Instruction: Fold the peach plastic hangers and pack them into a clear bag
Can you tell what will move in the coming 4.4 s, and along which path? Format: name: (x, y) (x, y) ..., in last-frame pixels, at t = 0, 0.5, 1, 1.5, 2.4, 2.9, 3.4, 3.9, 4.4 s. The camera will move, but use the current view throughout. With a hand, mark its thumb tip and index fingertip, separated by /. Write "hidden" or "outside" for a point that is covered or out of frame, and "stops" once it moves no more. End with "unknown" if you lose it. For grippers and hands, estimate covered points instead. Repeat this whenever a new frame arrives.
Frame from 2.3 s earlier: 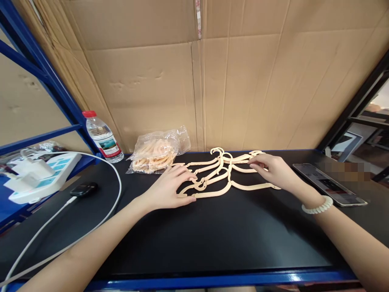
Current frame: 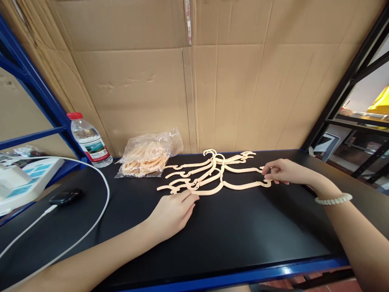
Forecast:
peach folding plastic hanger: (222, 183) (222, 183) (223, 183) (222, 170) (221, 167) (218, 174) stops
left hand: (192, 204)/(198, 202) (190, 202)/(193, 186) (187, 196)/(190, 191) (183, 184)/(184, 180) (187, 181)/(186, 176) (187, 179)/(184, 175) (186, 177)/(182, 177) (183, 178)/(171, 164) (189, 184)/(192, 178)
right hand: (264, 178)/(265, 179) (269, 183)/(266, 181) (261, 187)/(259, 183) (254, 172)/(255, 173) (253, 161)/(256, 156) (250, 165)/(249, 162) (240, 173)/(240, 175) stops

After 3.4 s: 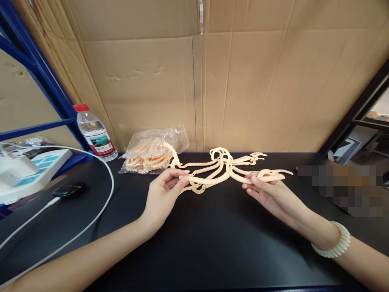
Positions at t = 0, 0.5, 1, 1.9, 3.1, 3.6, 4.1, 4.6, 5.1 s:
peach folding plastic hanger: (229, 174) (228, 174) (230, 174) (221, 204) (219, 208) (218, 211) (215, 213) (211, 223) (214, 213)
left hand: (190, 177)/(186, 176) (187, 178)/(174, 162) (193, 185)/(197, 178) (207, 192)/(207, 188) (210, 196)/(211, 188) (215, 204)/(218, 192) (215, 202)/(220, 191) (215, 214)/(220, 203) (215, 216)/(214, 193)
right hand: (252, 176)/(251, 178) (251, 179)/(250, 178) (252, 177)/(253, 177) (234, 193)/(236, 192) (223, 197)/(227, 204) (219, 208)/(219, 209) (218, 206)/(218, 204) (224, 200)/(222, 203) (231, 195)/(227, 193)

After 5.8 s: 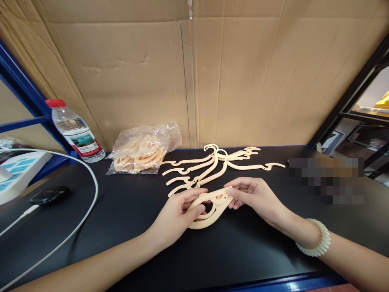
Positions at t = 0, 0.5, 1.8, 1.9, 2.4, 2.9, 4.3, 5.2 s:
peach folding plastic hanger: (208, 208) (212, 205) (253, 188) stops
peach folding plastic hanger: (226, 162) (226, 162) (226, 162) (226, 162) (228, 161) (227, 163) (234, 155) (225, 143)
left hand: (208, 207)/(209, 192) (206, 205)/(207, 188) (177, 176)/(180, 170) (182, 183)/(184, 178) (177, 191)/(174, 193) (176, 182)/(173, 184) (158, 161)/(156, 164) (153, 161)/(151, 163)
right hand: (226, 191)/(223, 190) (227, 192)/(227, 192) (263, 167)/(258, 165) (260, 165)/(255, 166) (267, 168)/(260, 167) (262, 167)/(260, 167) (281, 145)/(301, 137) (250, 165)/(246, 151)

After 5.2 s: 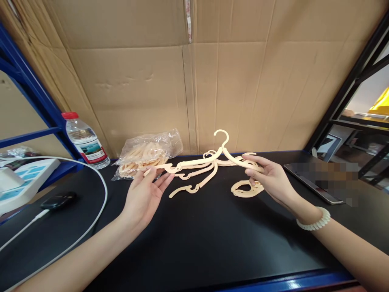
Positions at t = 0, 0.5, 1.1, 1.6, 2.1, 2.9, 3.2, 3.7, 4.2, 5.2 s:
peach folding plastic hanger: (222, 150) (216, 156) (214, 162) (214, 167) (218, 179) (215, 215) (211, 222) (208, 205) stops
left hand: (157, 167)/(156, 169) (175, 172)/(167, 168) (190, 186)/(188, 169) (184, 184)/(187, 172) (185, 181)/(181, 166) (197, 191)/(195, 176) (200, 194)/(199, 182) (198, 196)/(199, 184) (200, 200)/(203, 186) (204, 203)/(208, 194)
right hand: (246, 170)/(243, 156) (243, 172)/(242, 162) (241, 176)/(240, 164) (243, 175)/(246, 164) (249, 167)/(249, 166) (227, 191)/(222, 190) (218, 201)/(214, 200) (209, 193)/(212, 196) (213, 195)/(218, 198) (215, 193)/(215, 202)

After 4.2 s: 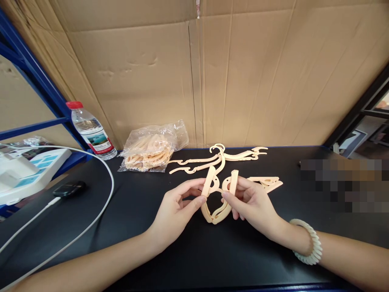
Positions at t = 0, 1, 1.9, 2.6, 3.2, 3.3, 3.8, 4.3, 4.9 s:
peach folding plastic hanger: (218, 201) (218, 201) (215, 195) (245, 170) (261, 178) (261, 179) (261, 180) (259, 181) (260, 183)
left hand: (206, 197)/(209, 181) (210, 200)/(215, 190) (213, 203)/(215, 194) (208, 198)/(206, 182) (208, 202)/(207, 187) (207, 201)/(206, 188) (207, 201)/(207, 189) (206, 199)/(207, 188) (196, 187)/(197, 181)
right hand: (221, 192)/(225, 195) (223, 190)/(222, 199) (226, 190)/(226, 192) (262, 169)/(262, 166) (276, 175)/(277, 175) (275, 176)/(276, 176) (283, 191)/(262, 170) (276, 192)/(259, 181) (255, 163)/(254, 166)

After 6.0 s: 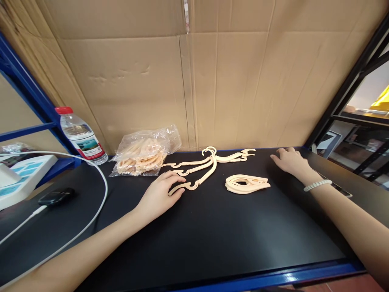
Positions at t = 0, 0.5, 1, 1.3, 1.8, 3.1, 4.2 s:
peach folding plastic hanger: (215, 161) (215, 161) (215, 161) (214, 161) (213, 160) (227, 150) (213, 157)
left hand: (183, 188)/(186, 183) (182, 190)/(184, 187) (179, 186)/(178, 178) (181, 192)/(181, 188) (182, 179)/(181, 181) (160, 161)/(168, 160) (171, 168)/(168, 167)
right hand: (272, 155)/(276, 154) (231, 181)/(226, 182) (223, 209)/(217, 214) (222, 208)/(217, 213) (220, 204)/(216, 210) (249, 154)/(246, 155) (254, 153)/(252, 154)

